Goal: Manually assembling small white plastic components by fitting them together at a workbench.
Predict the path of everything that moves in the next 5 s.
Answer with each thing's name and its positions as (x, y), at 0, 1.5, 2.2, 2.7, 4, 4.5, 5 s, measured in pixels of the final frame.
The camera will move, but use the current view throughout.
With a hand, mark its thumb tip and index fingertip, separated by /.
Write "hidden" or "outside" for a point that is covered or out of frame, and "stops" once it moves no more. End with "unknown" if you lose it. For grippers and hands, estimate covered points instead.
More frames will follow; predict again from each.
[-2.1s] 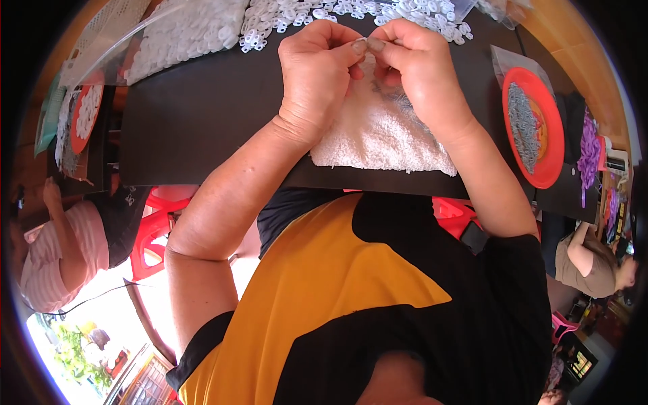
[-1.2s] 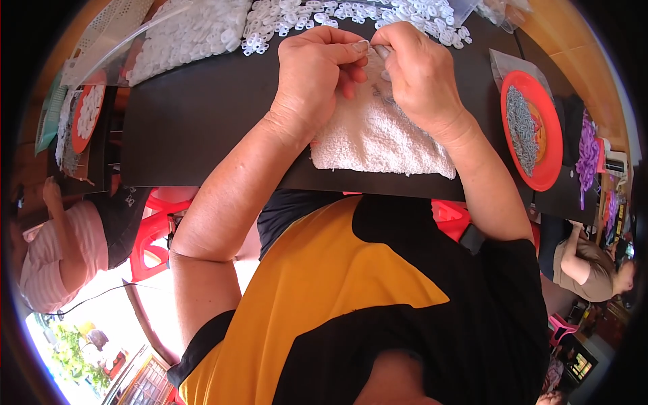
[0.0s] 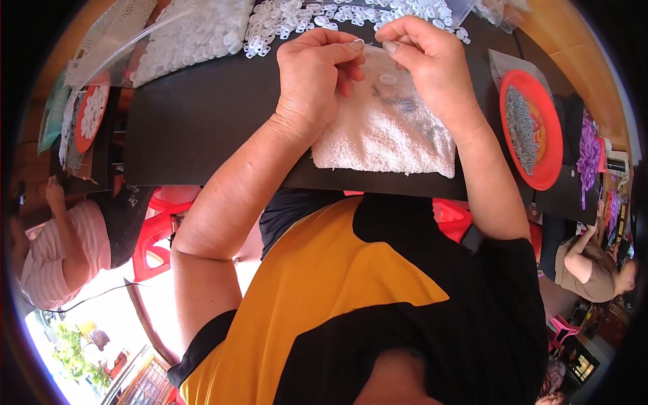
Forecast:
white plastic clip half: (360, 43) (363, 37) (379, 47) (385, 54) (377, 67) hidden hidden
white plastic clip half: (388, 79) (379, 30) (379, 36) (384, 45) (376, 66) hidden hidden
left hand: (355, 44)/(357, 44) (358, 36)/(356, 38) (380, 54)/(372, 28) (392, 64)/(384, 37) (398, 81)/(387, 61) unknown
right hand: (391, 45)/(379, 38) (387, 33)/(383, 32) (394, 34)/(381, 33) (396, 41)/(391, 51) (393, 58)/(386, 72) (441, 109)/(440, 105) (437, 92)/(436, 87)

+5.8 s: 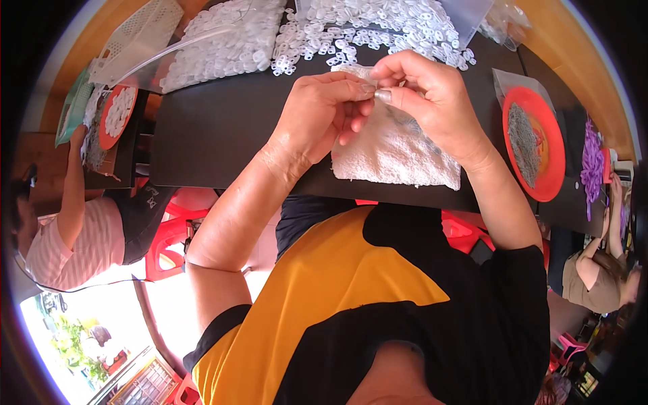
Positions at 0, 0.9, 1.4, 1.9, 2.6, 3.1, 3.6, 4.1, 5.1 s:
white plastic clip half: hidden hidden (379, 65) (378, 100) stops
white plastic clip half: hidden hidden hidden hidden (365, 46) (387, 65) (378, 62) (381, 67) (363, 56)
small metal spring: (376, 89) (383, 78) (394, 58) (395, 56) (403, 55) (392, 60) (387, 64) (385, 67) (370, 55)
left hand: (367, 85)/(370, 96) (340, 44)/(334, 37) (371, 56)/(375, 60) (364, 80)/(365, 78) (364, 46)/(360, 44) (388, 66)/(381, 61) (376, 60)/(376, 63) (377, 65)/(378, 66) (359, 56)/(360, 56)
right hand: (391, 90)/(381, 76) (389, 81)/(388, 83) (401, 61)/(398, 60) (401, 62)/(399, 61) (408, 59)/(407, 60) (403, 61)/(393, 60) (397, 63)/(392, 64) (394, 69)/(389, 68) (395, 77)/(391, 70)

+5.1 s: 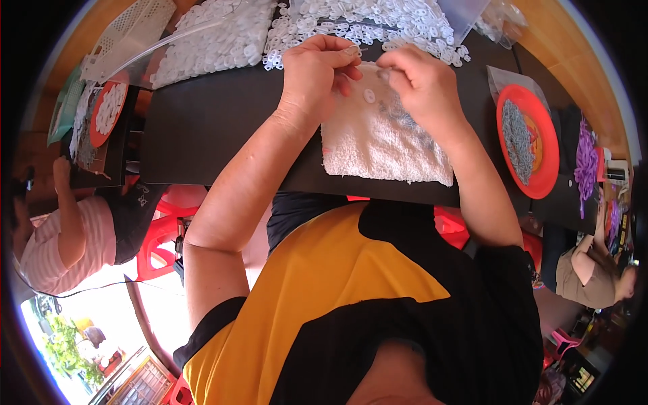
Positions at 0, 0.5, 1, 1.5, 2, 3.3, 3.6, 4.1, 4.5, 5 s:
white plastic clip half: (370, 96) (365, 101) (373, 84) (373, 85) hidden (382, 60) (390, 59) (388, 66) (389, 72) (392, 85)
white plastic clip half: (356, 51) (358, 53) (359, 50) (359, 51) (358, 50) (373, 60) (380, 62) (384, 70) (388, 76) (392, 87)
left hand: (352, 50)/(353, 50) (349, 48)/(350, 48) (350, 47)/(354, 48) (351, 48)/(354, 50) (350, 48)/(351, 48) (371, 60)/(366, 56) (384, 68)/(378, 56) (393, 82)/(386, 58) (394, 89)/(388, 63) (405, 103)/(394, 78)
right hand: (388, 72)/(384, 65) (373, 101)/(372, 94) (399, 77)/(391, 73) (382, 86)/(384, 82) (388, 88)/(386, 83) (393, 56)/(381, 57) (400, 56)/(387, 61) (395, 63)/(392, 73) (398, 65)/(395, 80) (401, 77)/(396, 96)

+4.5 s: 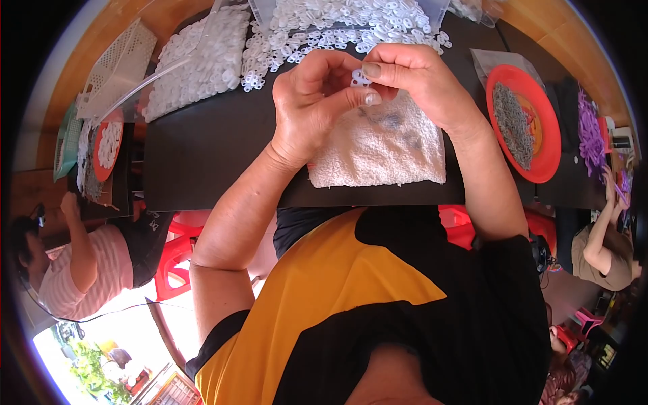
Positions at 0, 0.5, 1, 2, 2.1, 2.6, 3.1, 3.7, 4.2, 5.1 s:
white plastic clip half: (359, 77) (361, 91) (360, 86) hidden hidden hidden hidden hidden hidden hidden
small metal spring: hidden hidden hidden hidden hidden hidden (388, 106) (356, 85) (361, 75) (362, 85)
left hand: (368, 93)/(356, 68) (377, 107)/(361, 84) (379, 104)/(358, 80) (334, 68)/(317, 54) (199, 11)/(182, 8) (325, 75)/(317, 60) (381, 107)/(385, 114) (332, 94)/(343, 101) (343, 97)/(346, 103) (350, 106)/(348, 107)
right hand: (366, 68)/(367, 84) (367, 82)/(368, 101) (367, 76)/(364, 92) (381, 78)/(378, 82) (416, 108)/(412, 104) (424, 144)/(424, 139) (398, 107)/(399, 105) (365, 88)/(362, 85) (371, 81)/(368, 76) (371, 88)/(369, 93)

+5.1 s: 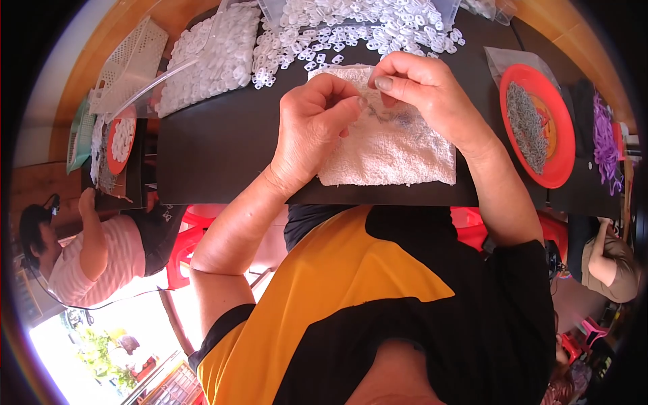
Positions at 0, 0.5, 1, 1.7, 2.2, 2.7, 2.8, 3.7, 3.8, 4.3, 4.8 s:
small metal spring: (373, 83) (369, 96) (362, 99) (364, 88) (369, 94) hidden hidden hidden hidden hidden hidden
left hand: (360, 105)/(358, 105) (362, 101)/(364, 108) (354, 100)/(356, 111) (358, 98)/(355, 86) (360, 94)/(360, 99) (386, 119)/(390, 112) (409, 137)/(410, 131) (369, 85)/(372, 93) (362, 86)/(369, 94) (334, 54)/(329, 48) (338, 55)/(330, 50)
right hand: (382, 86)/(379, 91) (377, 93)/(375, 95) (377, 100)/(370, 93) (379, 82)/(373, 89) (381, 92)/(377, 95) (413, 48)/(414, 47) (416, 47)/(417, 46) (390, 86)/(381, 76) (384, 92)/(376, 82) (388, 80)/(382, 75) (384, 84)/(379, 80)

